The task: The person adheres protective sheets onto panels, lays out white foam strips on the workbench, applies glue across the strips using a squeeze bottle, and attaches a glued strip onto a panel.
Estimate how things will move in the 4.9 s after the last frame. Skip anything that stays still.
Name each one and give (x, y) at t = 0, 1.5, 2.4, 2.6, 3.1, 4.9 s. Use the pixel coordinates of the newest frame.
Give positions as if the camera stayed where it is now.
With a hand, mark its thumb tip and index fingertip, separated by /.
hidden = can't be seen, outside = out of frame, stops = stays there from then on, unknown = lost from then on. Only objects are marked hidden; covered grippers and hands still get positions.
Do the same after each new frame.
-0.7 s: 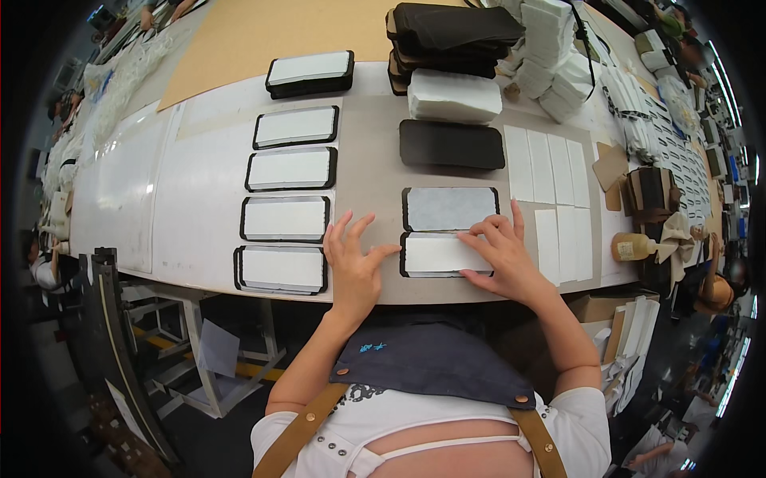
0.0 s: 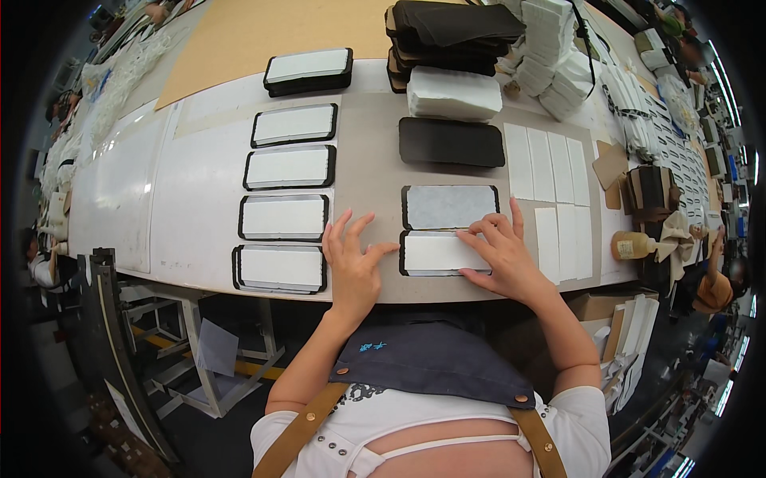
white foam strip: (547, 244) (547, 244) (547, 244) (547, 244) (547, 244) (451, 233)
left hand: (369, 253)/(394, 248) (399, 262)/(403, 248) (438, 291)/(455, 266) (441, 296)/(454, 262) (433, 307)/(436, 249) (426, 243)/(423, 224)
right hand: (467, 270)/(465, 234) (494, 245)/(487, 229) (483, 273)/(485, 252) (476, 276)/(482, 252) (451, 298)/(479, 245) (472, 250)/(480, 210)

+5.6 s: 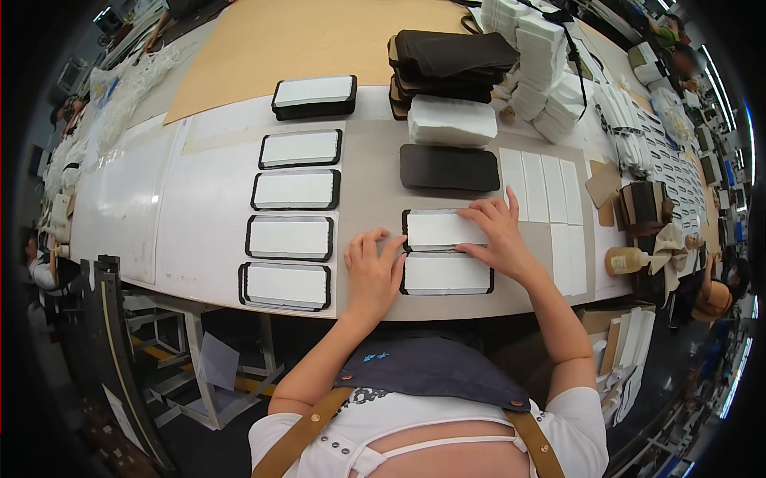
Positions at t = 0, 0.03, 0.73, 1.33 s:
right hand: (463, 248)/(462, 214) (463, 248)/(462, 213) (463, 246)/(462, 212) (488, 225)/(486, 213)

